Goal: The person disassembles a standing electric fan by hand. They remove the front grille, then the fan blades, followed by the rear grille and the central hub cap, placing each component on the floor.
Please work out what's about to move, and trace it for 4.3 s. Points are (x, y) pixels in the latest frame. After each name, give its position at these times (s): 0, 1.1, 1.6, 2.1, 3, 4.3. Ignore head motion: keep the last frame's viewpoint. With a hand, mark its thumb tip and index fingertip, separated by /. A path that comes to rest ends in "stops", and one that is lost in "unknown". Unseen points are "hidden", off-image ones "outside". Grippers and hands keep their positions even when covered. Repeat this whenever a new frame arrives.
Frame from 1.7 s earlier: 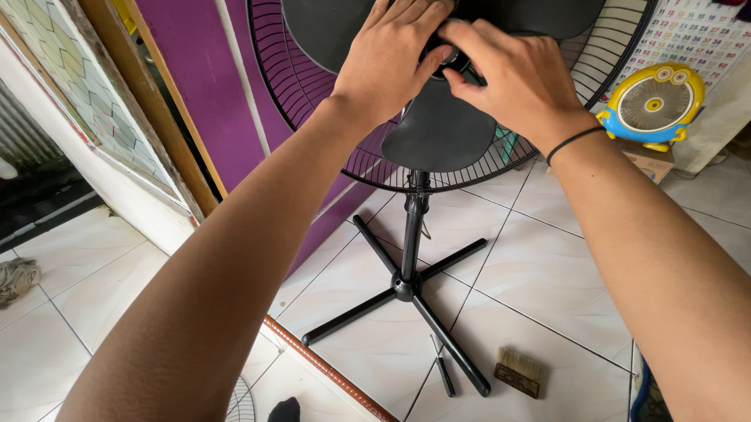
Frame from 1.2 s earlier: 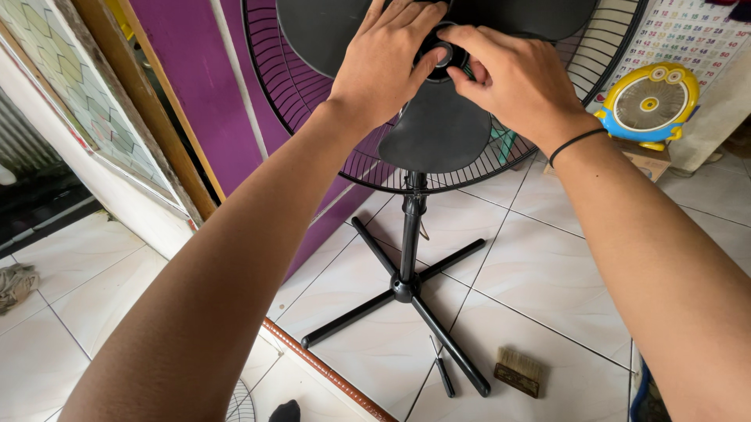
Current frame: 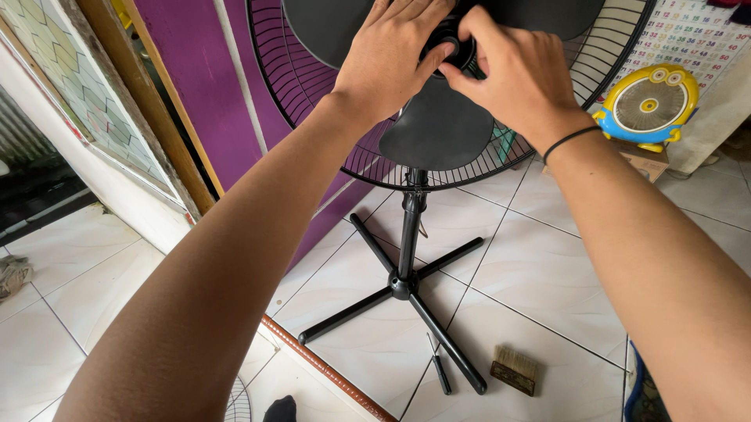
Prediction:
right hand: (447, 72)/(469, 44) (450, 70)/(453, 39) (443, 70)/(463, 39) stops

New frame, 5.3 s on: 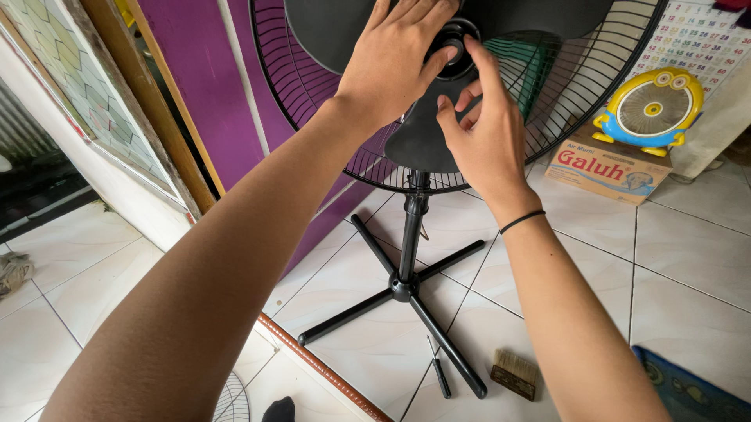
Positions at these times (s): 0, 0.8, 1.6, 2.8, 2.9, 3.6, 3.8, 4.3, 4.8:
right hand: (439, 104)/(468, 43) (454, 100)/(473, 42) (435, 116)/(472, 41) (443, 112)/(479, 42) (443, 114)/(468, 52) (444, 116)/(474, 47) (444, 114)/(467, 53) (446, 111)/(465, 49) (443, 116)/(463, 58)

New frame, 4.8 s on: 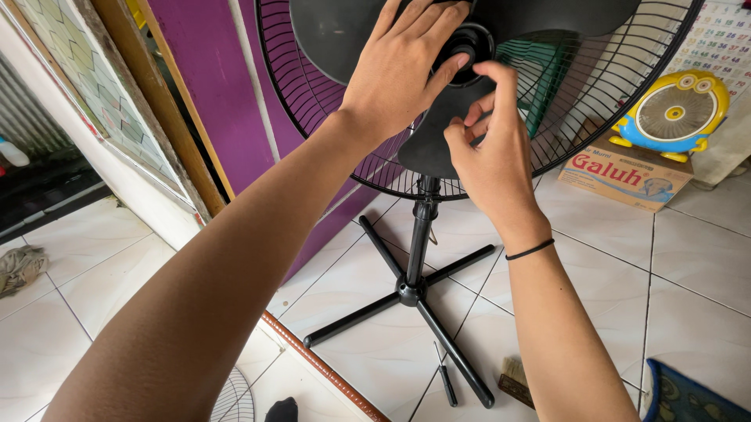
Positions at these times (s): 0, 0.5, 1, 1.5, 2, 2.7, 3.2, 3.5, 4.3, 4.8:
left hand: (464, 58)/(463, 5) (467, 55)/(462, 6) (466, 55)/(465, 5) (468, 54)/(463, 4) (468, 54)/(464, 5) (463, 56)/(460, 8) (460, 60)/(459, 9) (460, 59)/(458, 8) (459, 62)/(454, 18) (444, 47)/(431, 50)
right hand: (452, 125)/(476, 67) (451, 124)/(474, 68) (451, 124)/(480, 59) (450, 126)/(477, 65) (454, 123)/(488, 56) (470, 91)/(480, 42) (463, 80)/(485, 57) (475, 75)/(471, 53) (473, 84)/(473, 42) (493, 78)/(520, 77)

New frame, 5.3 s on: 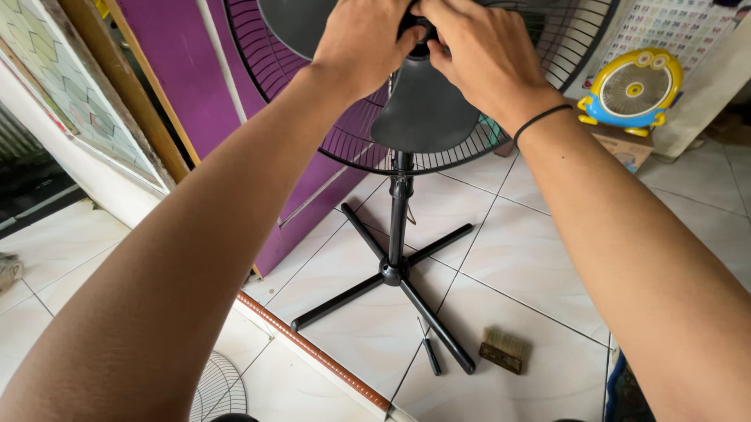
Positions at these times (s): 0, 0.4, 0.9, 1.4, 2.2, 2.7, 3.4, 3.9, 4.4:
left hand: (421, 36)/(412, 5) (421, 36)/outside (422, 36)/outside (424, 33)/outside (426, 35)/(423, 2) (426, 35)/(420, 4) (425, 34)/(411, 13) (421, 34)/(405, 20) (424, 32)/(411, 22)
right hand: (433, 44)/(426, 12) (428, 47)/(435, 11) (432, 56)/(434, 20) (429, 53)/(427, 23) (426, 45)/(438, 6) (430, 47)/(443, 21) (435, 47)/(441, 17) stops

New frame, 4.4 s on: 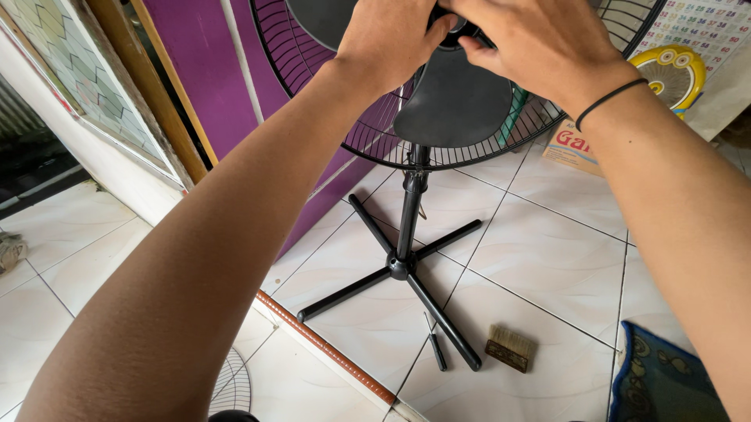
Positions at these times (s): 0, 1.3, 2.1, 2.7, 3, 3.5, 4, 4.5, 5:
small round black blade cap: (456, 19) (456, 20) (453, 21) (452, 22) (451, 22) (454, 29) (449, 68) (375, 156) (291, 223)
black three-blade fan propeller: (455, 20) (453, 21) (452, 22) (450, 21) (450, 22) (454, 25) (444, 63) stops
left hand: (452, 23)/(438, 11) (453, 26)/outside (451, 29)/outside (445, 27)/outside (443, 25)/outside (422, 61)/outside (400, 81)/(399, 0) (308, 165)/(299, 118) (238, 224)/(232, 197)
right hand: (468, 38)/(468, 7) (461, 39)/(477, 12) (465, 40)/(468, 12) (456, 41)/(461, 7) (458, 43)/(459, 11) (452, 47)/(478, 20) (444, 90)/(466, 58) (375, 174)/(387, 153) (296, 235)/(298, 219)

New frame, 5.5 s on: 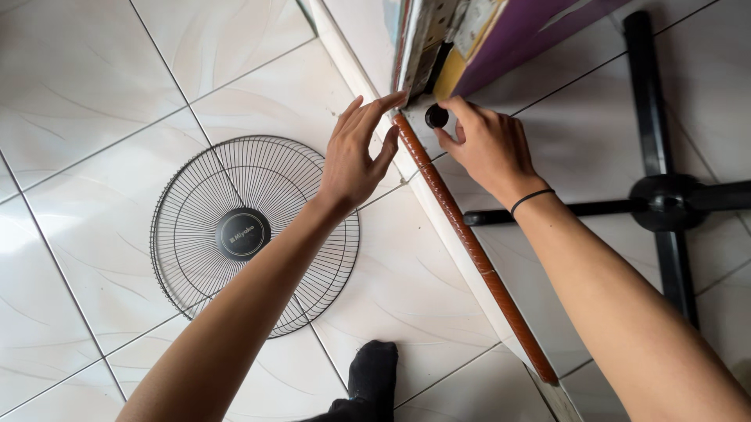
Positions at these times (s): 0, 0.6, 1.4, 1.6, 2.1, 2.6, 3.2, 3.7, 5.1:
left hand: (395, 129)/(403, 92) (389, 130)/(393, 101) (468, 144)/(481, 108) (569, 173)/(599, 129) unknown
right hand: (438, 133)/(445, 107) (427, 142)/(431, 130) (534, 189)/(538, 170) (641, 237)/(642, 223) outside unknown

